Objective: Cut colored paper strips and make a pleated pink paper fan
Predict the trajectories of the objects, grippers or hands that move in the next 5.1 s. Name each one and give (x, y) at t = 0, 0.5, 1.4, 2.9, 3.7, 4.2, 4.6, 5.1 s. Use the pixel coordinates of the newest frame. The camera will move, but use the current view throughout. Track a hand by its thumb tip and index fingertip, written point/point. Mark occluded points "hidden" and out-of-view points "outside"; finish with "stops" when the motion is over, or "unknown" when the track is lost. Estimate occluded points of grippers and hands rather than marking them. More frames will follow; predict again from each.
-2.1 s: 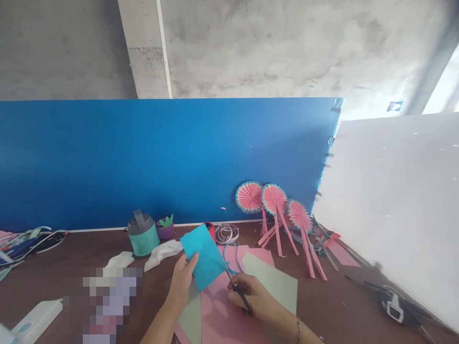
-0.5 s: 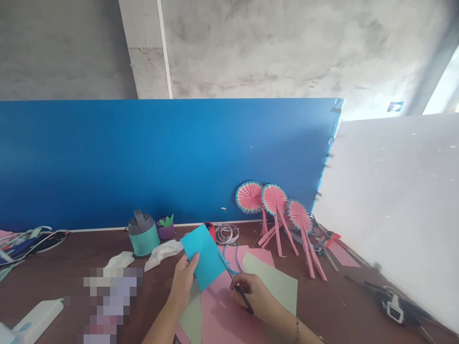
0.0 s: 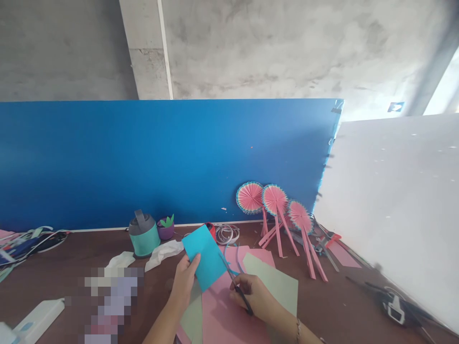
blue paper sheet: (205, 257) (211, 261) (211, 261) (215, 265) (216, 266) (217, 268) (219, 270) (220, 270)
left hand: (202, 254)/(203, 258) (207, 256)/(209, 258) (208, 256)/(210, 259) (212, 259)/(215, 257) (212, 259)/(215, 258) (214, 261)/(219, 259) (216, 262)/(220, 262) (217, 263)/(222, 259)

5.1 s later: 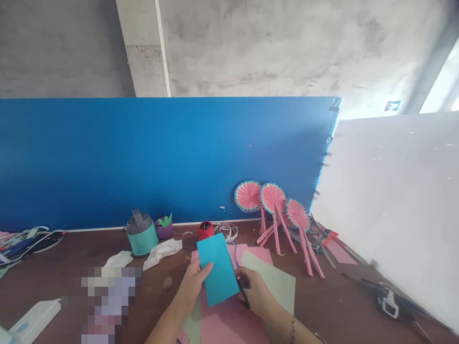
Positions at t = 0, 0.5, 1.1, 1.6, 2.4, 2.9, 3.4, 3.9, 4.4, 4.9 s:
blue paper sheet: (218, 269) (221, 273) (220, 274) (222, 276) (213, 265) (192, 249) (196, 248) (201, 252) stops
black-handled scissors: (238, 279) (239, 278) (238, 276) (239, 276) (239, 274) (258, 256) (234, 285) stops
thin blue paper strip: hidden hidden hidden (235, 254) (245, 255) (245, 262) stops
left hand: (215, 261)/(220, 257) (218, 265)/(223, 260) (218, 267)/(225, 262) (220, 269)/(225, 265) (212, 258)/(216, 259) (196, 251)/(195, 248) (196, 251)/(196, 246) (202, 253)/(200, 248) stops
right hand: (237, 292)/(233, 286) (236, 285)/(234, 283) (234, 285)/(233, 282) (236, 283)/(234, 281) (233, 282)/(234, 278) (250, 255)/(249, 254) (229, 298)/(229, 293) stops

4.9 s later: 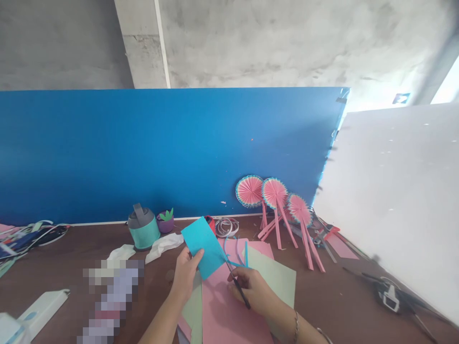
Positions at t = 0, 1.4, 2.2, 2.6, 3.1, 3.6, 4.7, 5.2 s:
blue paper sheet: (204, 247) (204, 247) (208, 252) (209, 252) (209, 253) (212, 256) (215, 260) (217, 261)
left hand: (205, 248)/(204, 244) (205, 248)/(205, 243) (210, 253)/(211, 248) (210, 252)/(211, 248) (210, 253)/(211, 248) (213, 256)/(215, 252) (218, 260)/(221, 253) (219, 261)/(222, 254)

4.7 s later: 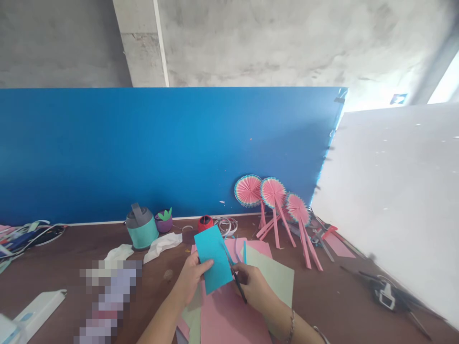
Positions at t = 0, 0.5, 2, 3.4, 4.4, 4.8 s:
blue paper sheet: (214, 259) (216, 261) (218, 267) (223, 275) (200, 252) (203, 252)
black-handled scissors: (235, 274) (235, 274) (236, 272) (238, 270) (267, 243) (264, 247)
thin blue paper strip: hidden hidden hidden (231, 251) (252, 264) (252, 264)
left hand: (216, 259)/(219, 252) (217, 260)/(220, 254) (221, 267)/(225, 260) (224, 276)/(229, 265) (206, 251)/(204, 246) (207, 252)/(205, 246)
right hand: (235, 286)/(229, 280) (236, 285)/(230, 280) (234, 280)/(232, 280) (238, 281)/(233, 277) (266, 239)/(260, 239) (258, 243)/(259, 244)

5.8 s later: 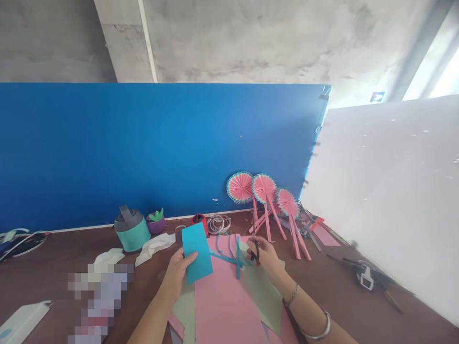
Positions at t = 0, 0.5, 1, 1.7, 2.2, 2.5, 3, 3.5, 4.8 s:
black-handled scissors: (255, 243) (254, 242) (255, 242) (254, 243) (255, 242) (254, 242) (244, 250) (226, 279) (225, 280)
right hand: (247, 241)/(249, 241) (246, 242)/(248, 242) (246, 242)/(248, 242) (246, 242)/(248, 243) (246, 242)/(247, 243) (246, 243)/(247, 243) (238, 254)/(237, 251) (221, 291)/(220, 285) (220, 291)/(220, 286)

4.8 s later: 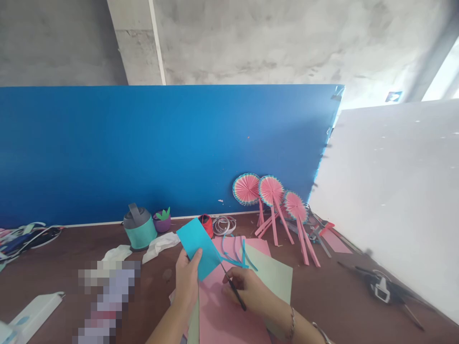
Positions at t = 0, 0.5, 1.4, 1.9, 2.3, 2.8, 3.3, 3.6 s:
blue paper sheet: (199, 248) (198, 249) (198, 248) (199, 249) (204, 251) (204, 252) (205, 253) (210, 256)
left hand: (204, 248)/(202, 249) (204, 248)/(202, 248) (204, 249)/(202, 247) (203, 248)/(202, 246) (209, 249)/(206, 248) (210, 251)/(207, 247) (210, 251)/(208, 248) (215, 253)/(214, 249)
right hand: (225, 293)/(225, 288) (226, 293)/(225, 288) (229, 291)/(229, 291) (228, 291)/(227, 287) (230, 288)/(227, 285) (231, 289)/(228, 288) (231, 288)/(228, 285) (232, 285)/(228, 282)

